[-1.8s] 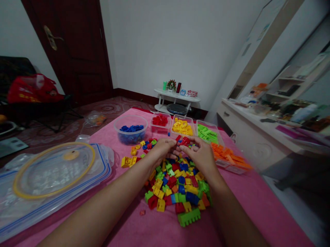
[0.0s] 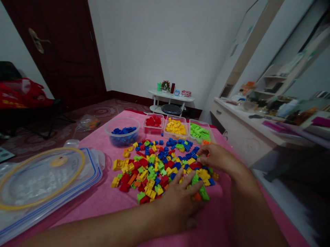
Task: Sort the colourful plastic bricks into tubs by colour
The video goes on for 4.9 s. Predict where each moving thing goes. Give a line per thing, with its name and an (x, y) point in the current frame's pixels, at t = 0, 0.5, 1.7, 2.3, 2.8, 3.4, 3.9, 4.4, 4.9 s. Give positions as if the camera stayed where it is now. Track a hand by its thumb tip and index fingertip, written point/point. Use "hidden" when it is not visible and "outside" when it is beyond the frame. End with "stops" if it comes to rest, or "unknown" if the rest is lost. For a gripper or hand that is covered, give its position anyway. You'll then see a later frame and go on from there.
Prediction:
left hand: (202, 230)/(207, 208) (189, 186)/(190, 169) (190, 184)/(185, 183) (188, 184)/(184, 184) (187, 184)/(184, 182) (187, 185)/(183, 185) (187, 182)/(183, 183) stops
right hand: (201, 158)/(199, 156) (200, 152)/(198, 153) (183, 140)/(186, 142) (165, 138)/(165, 140) (161, 135)/(162, 138) (159, 136)/(159, 138) (186, 145)/(186, 145) (177, 144)/(177, 143) (173, 143)/(170, 139)

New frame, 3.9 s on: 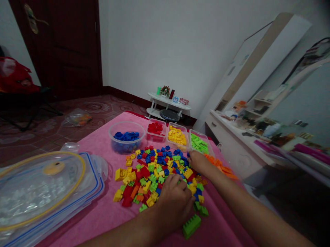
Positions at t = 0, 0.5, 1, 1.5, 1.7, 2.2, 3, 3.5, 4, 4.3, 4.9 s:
handful of yellow bricks: hidden hidden hidden hidden hidden hidden hidden hidden (178, 164) (180, 165) (183, 135)
left hand: (195, 199)/(189, 200) (194, 199)/(190, 200) (194, 199)/(190, 200) (194, 198)/(191, 200) (196, 201)/(192, 201) (197, 218)/(192, 215) (164, 146)/(162, 150) (159, 174)/(161, 172) (180, 169)/(173, 171) (181, 164)/(173, 174) (173, 171)/(169, 172)
right hand: (189, 157)/(188, 156) (180, 155)/(179, 154) (177, 154)/(173, 150) (185, 157)/(184, 158) (189, 153)/(183, 155) (196, 180)/(196, 170) (176, 168)/(174, 164) (179, 175)/(174, 162) (182, 170)/(174, 155) (177, 171)/(171, 164) (181, 137)/(183, 134)

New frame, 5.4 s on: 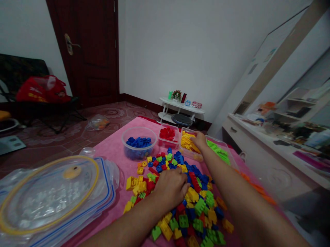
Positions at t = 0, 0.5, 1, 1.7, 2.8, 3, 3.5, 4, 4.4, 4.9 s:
small green bricks: hidden hidden hidden hidden (217, 165) (228, 146) hidden hidden hidden hidden
handful of blue bricks: hidden hidden hidden hidden hidden hidden hidden hidden (197, 172) (190, 174)
left hand: (188, 185)/(183, 186) (188, 185)/(182, 186) (190, 181)/(187, 184) (171, 181)/(177, 176) (185, 177)/(180, 179) (181, 176)/(181, 177) (179, 174)/(181, 172) (189, 183)/(188, 179) (193, 169)/(191, 176) (190, 163)/(194, 171)
right hand: (190, 138)/(190, 134) (190, 143)/(191, 145) (211, 187)/(212, 187) (204, 187)/(199, 186) (214, 167)/(209, 161) (224, 149)/(224, 142) (199, 178)/(192, 169) (207, 181)/(205, 175) (204, 169)/(203, 161) (195, 172)/(194, 163)

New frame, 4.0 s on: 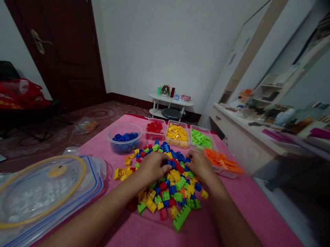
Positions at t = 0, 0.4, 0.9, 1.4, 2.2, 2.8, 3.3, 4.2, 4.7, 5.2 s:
handful of blue bricks: hidden (175, 154) (169, 157) (151, 144) hidden hidden hidden hidden hidden hidden
left hand: (170, 166)/(170, 163) (172, 153)/(171, 159) (168, 148)/(173, 155) (158, 136)/(157, 140) (137, 125)/(139, 123) (140, 125)/(143, 125) (150, 138)/(153, 137) (167, 151)/(166, 146) (166, 148)/(165, 148) (157, 151)/(159, 151)
right hand: (189, 163)/(187, 158) (180, 151)/(180, 145) (172, 155)/(172, 148) (172, 154)/(170, 149) (122, 198)/(121, 193) (99, 196)/(106, 172) (152, 175)/(149, 172) (166, 162)/(167, 144) (167, 164)/(165, 164) unknown

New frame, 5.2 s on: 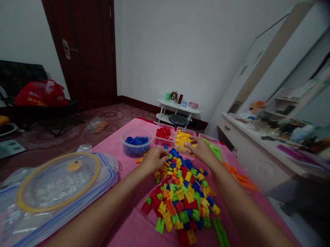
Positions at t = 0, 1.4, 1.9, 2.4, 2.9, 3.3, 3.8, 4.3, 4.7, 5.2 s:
long red brick: hidden (183, 166) (177, 160) (171, 159) hidden hidden hidden hidden hidden hidden
left hand: (167, 157)/(169, 157) (182, 171)/(181, 162) (178, 162)/(180, 161) (172, 147)/(179, 156) (172, 143)/(171, 142) (167, 147)/(168, 148) outside unknown

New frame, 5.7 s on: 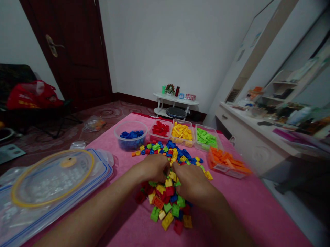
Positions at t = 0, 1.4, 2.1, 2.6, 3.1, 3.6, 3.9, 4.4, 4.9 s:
handful of yellow bricks: hidden hidden (174, 156) (172, 157) (170, 151) (173, 152) (173, 152) (170, 151) (182, 129)
left hand: (163, 179)/(167, 176) (165, 143)/(165, 141) (156, 159)/(162, 155) (158, 161)/(163, 156) (166, 153)/(166, 147) (173, 148)/(168, 147) (173, 150)/(169, 155) (171, 148)/(171, 151) (163, 152)/(165, 150)
right hand: (183, 185)/(175, 172) (200, 129)/(202, 124) (178, 160)/(172, 152) (175, 159)/(171, 153) (172, 154)/(173, 151) (169, 152)/(172, 151) (169, 153)/(171, 145) (169, 150)/(171, 146) (179, 129)/(182, 123)

